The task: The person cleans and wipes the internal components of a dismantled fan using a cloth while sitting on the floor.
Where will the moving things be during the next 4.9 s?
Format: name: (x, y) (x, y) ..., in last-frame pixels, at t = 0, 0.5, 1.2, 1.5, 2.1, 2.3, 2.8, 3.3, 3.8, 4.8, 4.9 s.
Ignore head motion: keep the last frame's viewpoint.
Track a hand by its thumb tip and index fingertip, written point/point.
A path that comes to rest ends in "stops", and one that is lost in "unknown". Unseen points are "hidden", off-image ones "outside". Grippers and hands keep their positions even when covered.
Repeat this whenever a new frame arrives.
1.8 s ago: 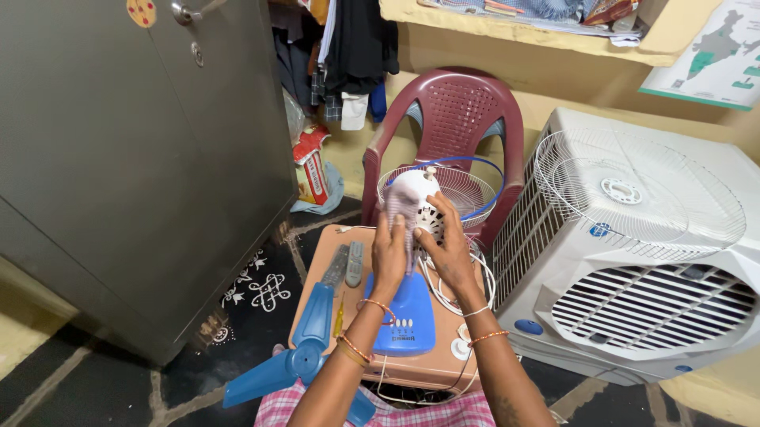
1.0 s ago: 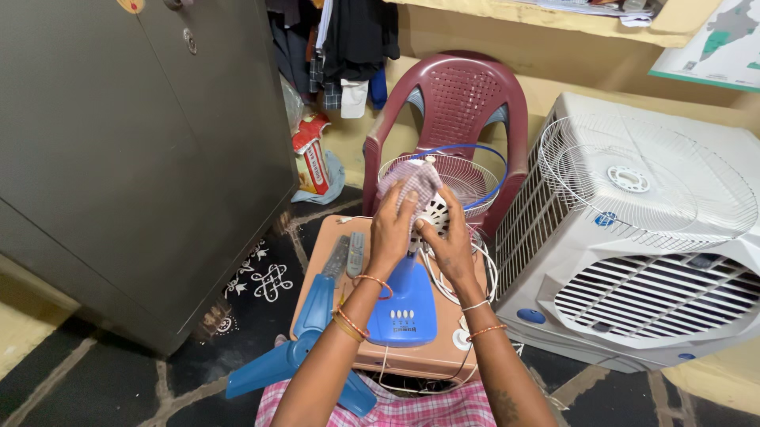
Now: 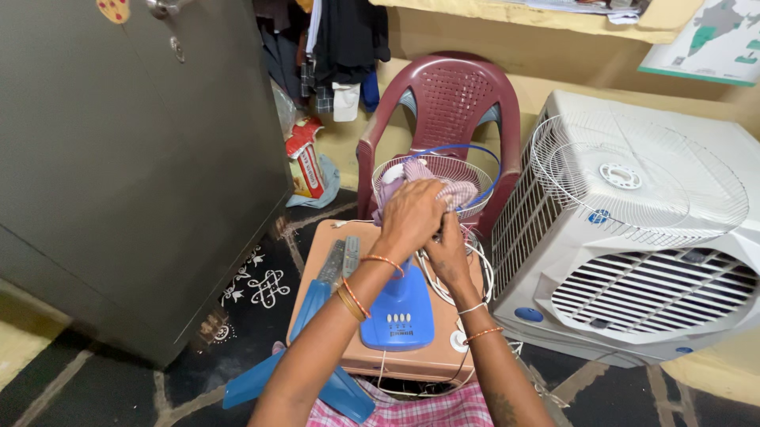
pink checkered cloth: (437, 187) (390, 192) (416, 180) (413, 170) (411, 175) (419, 186) (426, 176) (412, 181) (412, 170) (403, 191) (403, 191)
left hand: (446, 198)/(442, 188) (385, 189)/(378, 185) (406, 194)/(400, 173) (408, 180)/(400, 162) (404, 186)/(395, 167) (412, 199)/(407, 179) (417, 181)/(412, 165) (405, 194)/(409, 174) (406, 178)/(401, 159) (399, 203)/(393, 186) (398, 204)/(395, 186)
right hand: (420, 229)/(431, 209) (412, 229)/(434, 193) (413, 230)/(435, 194) (411, 231)/(434, 193) (410, 230)/(432, 194) (412, 230)/(431, 203) (412, 230)/(432, 196) stops

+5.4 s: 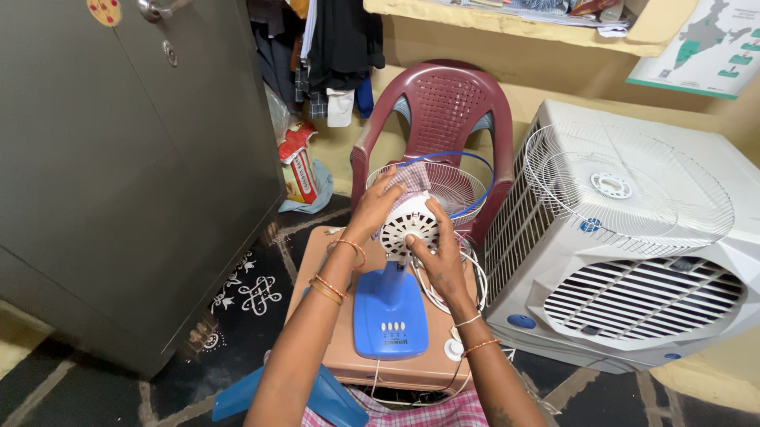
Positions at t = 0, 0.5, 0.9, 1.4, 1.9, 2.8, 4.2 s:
pink checkered cloth: (410, 179) (381, 192) (376, 211) (379, 227) (376, 245) (386, 282) (426, 218)
left hand: (401, 188)/(393, 169) (382, 193)/(390, 193) (379, 203)/(388, 207) (376, 216)/(384, 221) (371, 231)/(382, 237) (382, 261)/(388, 257) (414, 185)/(434, 189)
right hand: (409, 239)/(429, 201) (408, 238)/(429, 202) (408, 237)/(429, 201) (407, 237)/(429, 201) (407, 236)/(428, 201) (421, 229)/(432, 202) (426, 237)/(412, 222)

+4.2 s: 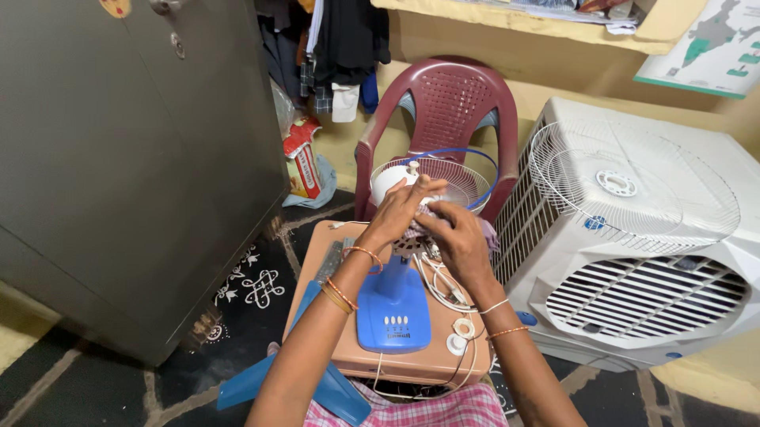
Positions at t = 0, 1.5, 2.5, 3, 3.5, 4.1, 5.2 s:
pink checkered cloth: (435, 211) (425, 186) (424, 183) (430, 188) (453, 228) (450, 215) (446, 202)
table fan body with white motor and blue base: (411, 241) (415, 229) (415, 231) (416, 235) (424, 237) stops
left hand: (424, 178)/(443, 183) (433, 201)/(400, 144) (436, 205)/(415, 151) (430, 203)/(424, 162) (442, 201)/(436, 174) (445, 202)/(439, 199) (443, 201)/(437, 197)
right hand: (434, 230)/(421, 215) (433, 194)/(420, 175) (420, 194)/(407, 178) (433, 201)/(420, 182) (449, 225)/(448, 205) (447, 227)/(452, 211) (447, 212)/(449, 193)

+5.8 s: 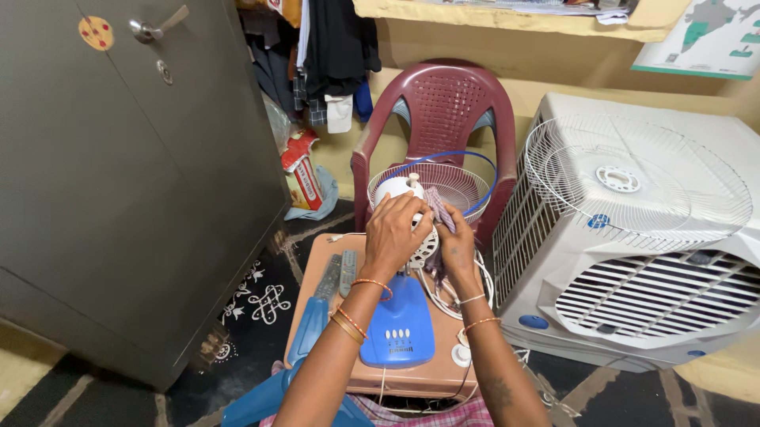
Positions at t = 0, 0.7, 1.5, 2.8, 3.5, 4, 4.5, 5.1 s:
pink checkered cloth: (437, 216) (436, 245) (407, 296) (411, 290) (435, 263) stops
left hand: (427, 215)/(422, 211) (429, 215)/(422, 211) (432, 214)/(422, 212) (434, 215)/(424, 212) (410, 204)/(424, 208) (393, 201)/(424, 209) stops
right hand: (437, 226)/(439, 206) (434, 242)/(438, 222) (418, 276)/(425, 259) (421, 280)/(430, 265) (438, 258)/(448, 244) (436, 270)/(439, 248) (440, 261)/(443, 238) (439, 247)/(448, 231)

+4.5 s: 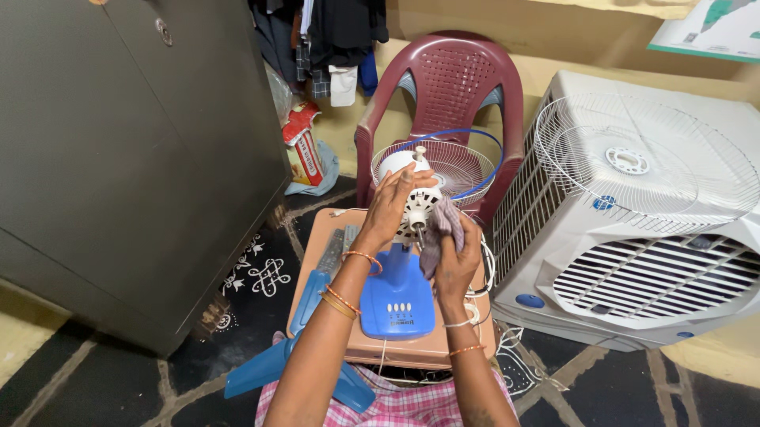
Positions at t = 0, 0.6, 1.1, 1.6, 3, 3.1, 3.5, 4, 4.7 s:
pink checkered cloth: (442, 231) (439, 234) (437, 254) (432, 263) (444, 244) (438, 253) (427, 262) (408, 267) (399, 267)
left hand: (407, 173)/(433, 184) (408, 174)/(434, 184) (410, 176)/(432, 185) (410, 177)/(431, 185) (421, 183)/(433, 183) (421, 182)/(433, 182) (418, 184)/(432, 181) (420, 184)/(432, 180) (412, 177)/(432, 178)
right hand: (446, 236)/(451, 214) (448, 221)/(457, 206) (443, 239)/(452, 223) (436, 245)/(443, 223) (449, 239)/(458, 222) (445, 241)/(456, 224) (430, 249)/(439, 232) (411, 251)/(424, 237) (400, 259)/(410, 242)

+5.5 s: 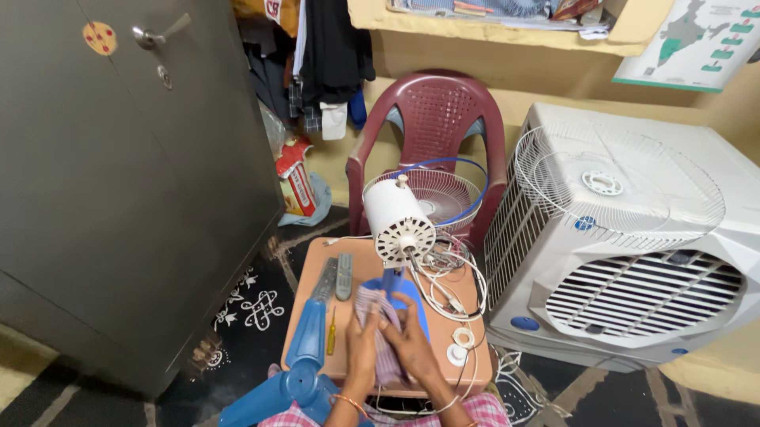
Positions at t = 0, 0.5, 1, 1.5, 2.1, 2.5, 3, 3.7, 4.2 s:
pink checkered cloth: (379, 326) (362, 233) (388, 247) (375, 272) (378, 269) (393, 226) (395, 219) (372, 251) (362, 226)
left hand: (375, 310)/(379, 299) (366, 240)/(351, 220) (398, 268)/(400, 241) (375, 285)/(384, 263) (376, 278)/(380, 255) (407, 239)/(398, 212) (400, 212)/(403, 202) (372, 205)/(374, 193) (407, 221)/(406, 197)
right hand: (388, 320)/(398, 297) (415, 211)/(409, 193) (409, 218)/(396, 211) (410, 216)/(396, 210) (410, 215)/(396, 210) (411, 217)/(405, 194) (413, 220)/(412, 195) (412, 220)/(400, 208) (415, 224)/(417, 194)

